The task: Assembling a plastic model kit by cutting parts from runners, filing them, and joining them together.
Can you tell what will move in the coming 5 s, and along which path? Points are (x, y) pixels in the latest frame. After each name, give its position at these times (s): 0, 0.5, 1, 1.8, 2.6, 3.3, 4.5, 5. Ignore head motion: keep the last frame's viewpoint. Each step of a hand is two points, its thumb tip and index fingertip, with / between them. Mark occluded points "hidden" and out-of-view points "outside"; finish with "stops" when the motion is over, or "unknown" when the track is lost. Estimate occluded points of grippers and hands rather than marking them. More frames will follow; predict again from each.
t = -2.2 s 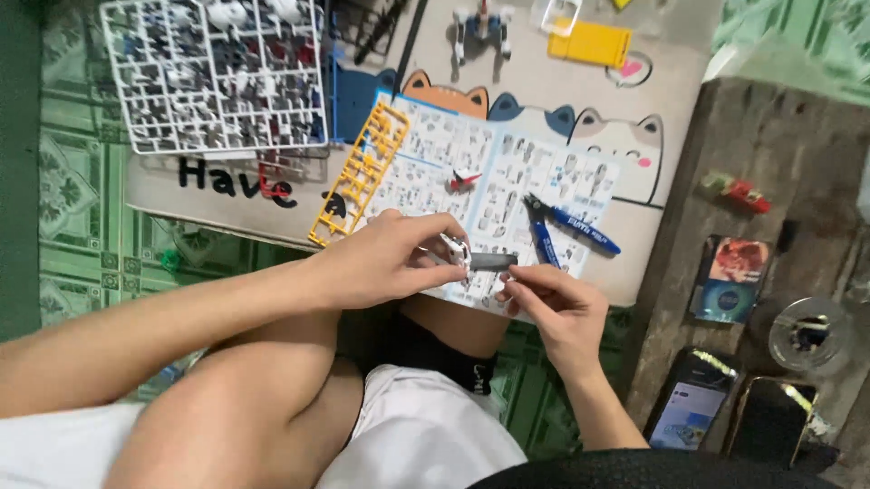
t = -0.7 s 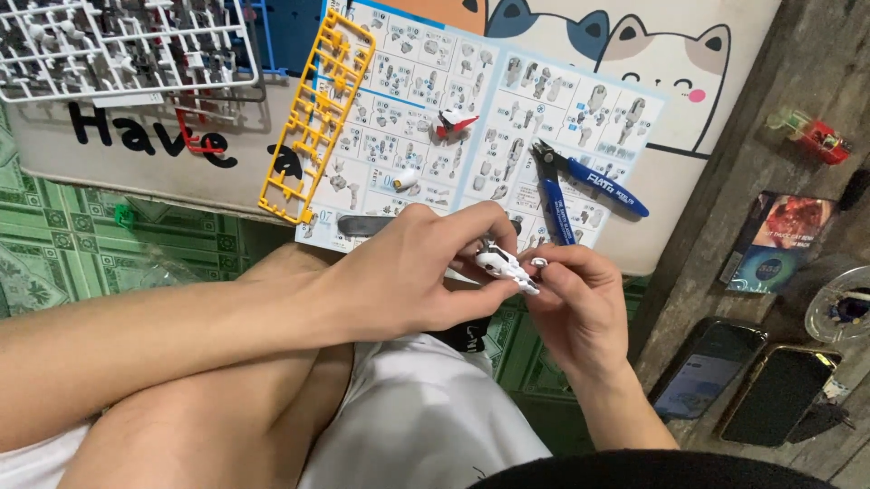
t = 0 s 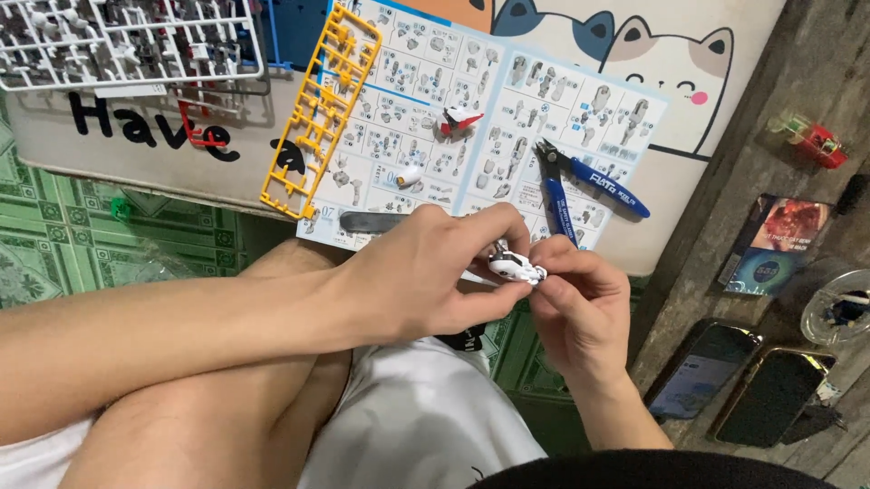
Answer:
white model limb assembly: (513, 266) (514, 264) (515, 263) (516, 264) (520, 289) (540, 295) (541, 313) (568, 310)
small white armor piece: (541, 273) (543, 274) (545, 272) hidden (543, 289) hidden (564, 300) (600, 305)
left hand: (512, 294)/(514, 258) (514, 290)/(519, 255) (515, 293)/(515, 256) (515, 293)/(519, 257) (484, 301)/(525, 279) (513, 301)/(554, 280) (531, 307)/(535, 284) (566, 329)/(579, 275)
right hand: (546, 287)/(550, 270) (549, 287)/(550, 273) (556, 282)/(551, 270) (544, 294)/(552, 278) (541, 306)/(556, 270) (532, 309)/(532, 279) (570, 318)/(562, 297) (611, 317)/(590, 302)

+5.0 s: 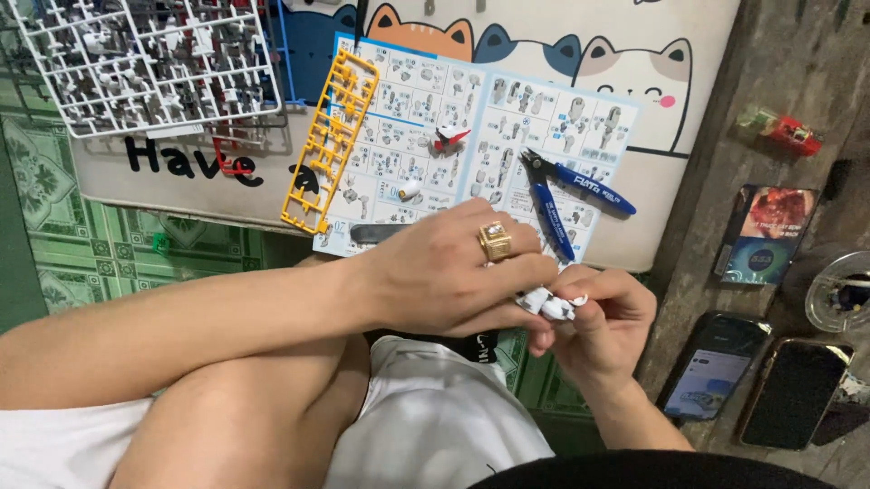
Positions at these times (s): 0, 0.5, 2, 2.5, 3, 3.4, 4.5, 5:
white model limb assembly: (546, 304) (549, 290) hidden hidden (577, 437) (573, 407) hidden hidden
small white armor piece: (579, 300) (565, 279) hidden hidden (621, 424) (610, 382) hidden hidden
left hand: (542, 320)/(551, 270) (528, 294)/(564, 269) unknown
right hand: (588, 310)/(571, 298) (569, 292)/(566, 279) unknown

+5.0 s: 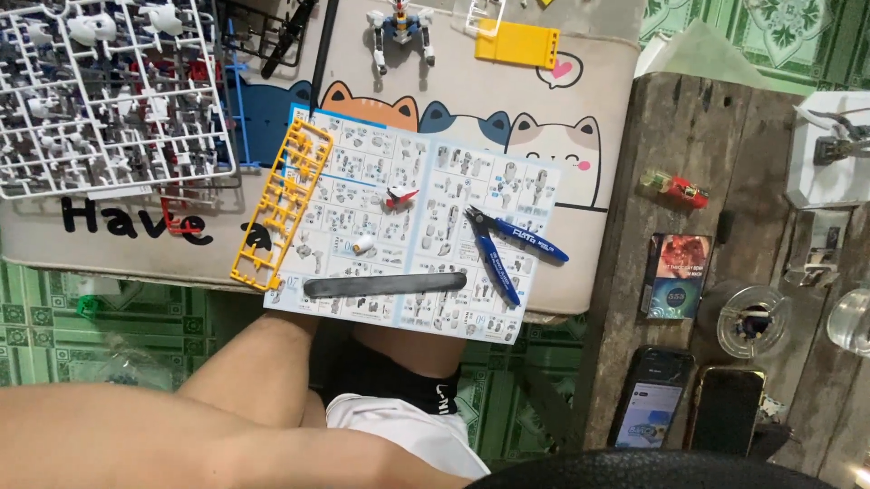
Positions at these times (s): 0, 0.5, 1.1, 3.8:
white model limb assembly: hidden (518, 457) (507, 412) (530, 465)
small white armor piece: hidden (542, 432) (528, 387) (556, 456)

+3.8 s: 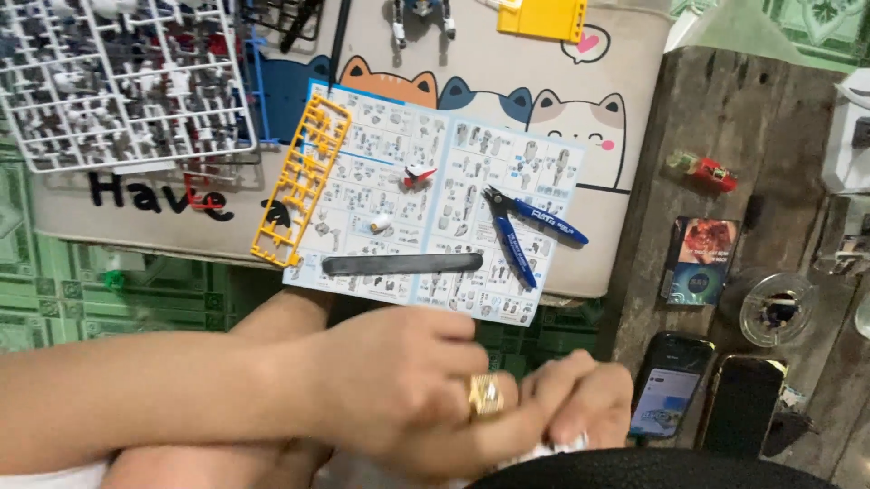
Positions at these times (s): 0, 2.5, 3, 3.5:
white model limb assembly: (555, 447) hidden hidden (540, 464)
left hand: (510, 401)/(556, 382) (242, 345)/(274, 371) unknown

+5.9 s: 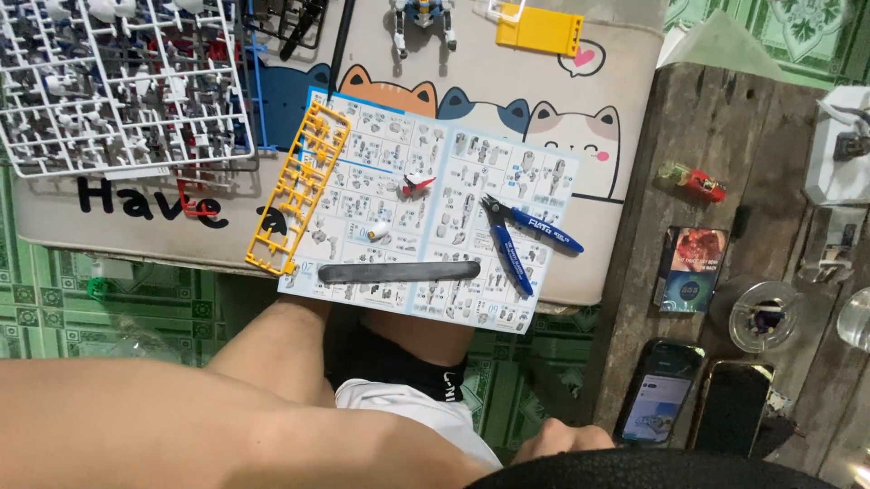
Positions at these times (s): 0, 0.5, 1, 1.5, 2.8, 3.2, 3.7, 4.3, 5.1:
white model limb assembly: hidden hidden hidden (535, 412) (527, 393) (525, 388) (522, 366) (507, 341) (494, 342)
small white armor piece: hidden hidden hidden (551, 372) (543, 360) (534, 358) (533, 339) (551, 358) (568, 352)
left hand: (595, 465)/(607, 468) (607, 462)/(615, 470) (518, 440)/(555, 404) (527, 442)/(499, 394) (534, 420)/(505, 364) (535, 412)/(514, 362) (527, 383)/(495, 340) (505, 361)/(515, 325) (481, 361)/(502, 338)

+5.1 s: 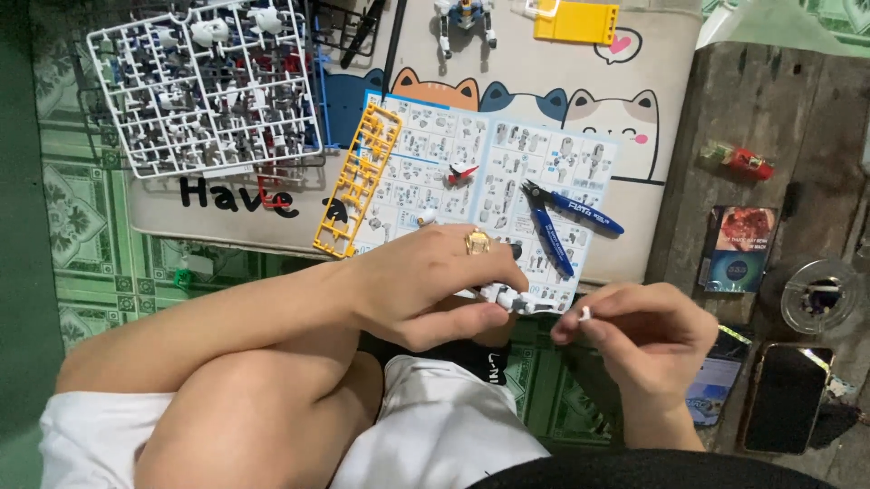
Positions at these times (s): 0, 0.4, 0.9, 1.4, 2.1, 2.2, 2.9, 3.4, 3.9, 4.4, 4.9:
white model limb assembly: (506, 296) (500, 303) (506, 306) (511, 303) (509, 288) (508, 288) (518, 290) (518, 281) (496, 318) (498, 314) (484, 285)
small white armor piece: (585, 314) (568, 311) (545, 307) (553, 299) (552, 282) (550, 280) (549, 290) hidden hidden hidden hidden
left hand: (494, 313)/(514, 293) (488, 321)/(506, 300) (499, 328)/(501, 300) (502, 323)/(500, 291) (496, 314)/(482, 290) (496, 314)/(488, 285) (504, 306)/(487, 278) (499, 298)/(486, 263) (487, 326)/(472, 294) (490, 320)/(472, 296) (460, 247)/(461, 202)
right hand: (586, 328)/(601, 309) (567, 333)/(582, 309) (556, 318)/(557, 300) (558, 309)/(560, 293) (558, 294)/(559, 278) (555, 293)/(556, 276) (551, 297)/(556, 284) (534, 297)/(538, 254) (501, 341)/(494, 339) (496, 332)/(496, 334) (491, 308)/(481, 303)

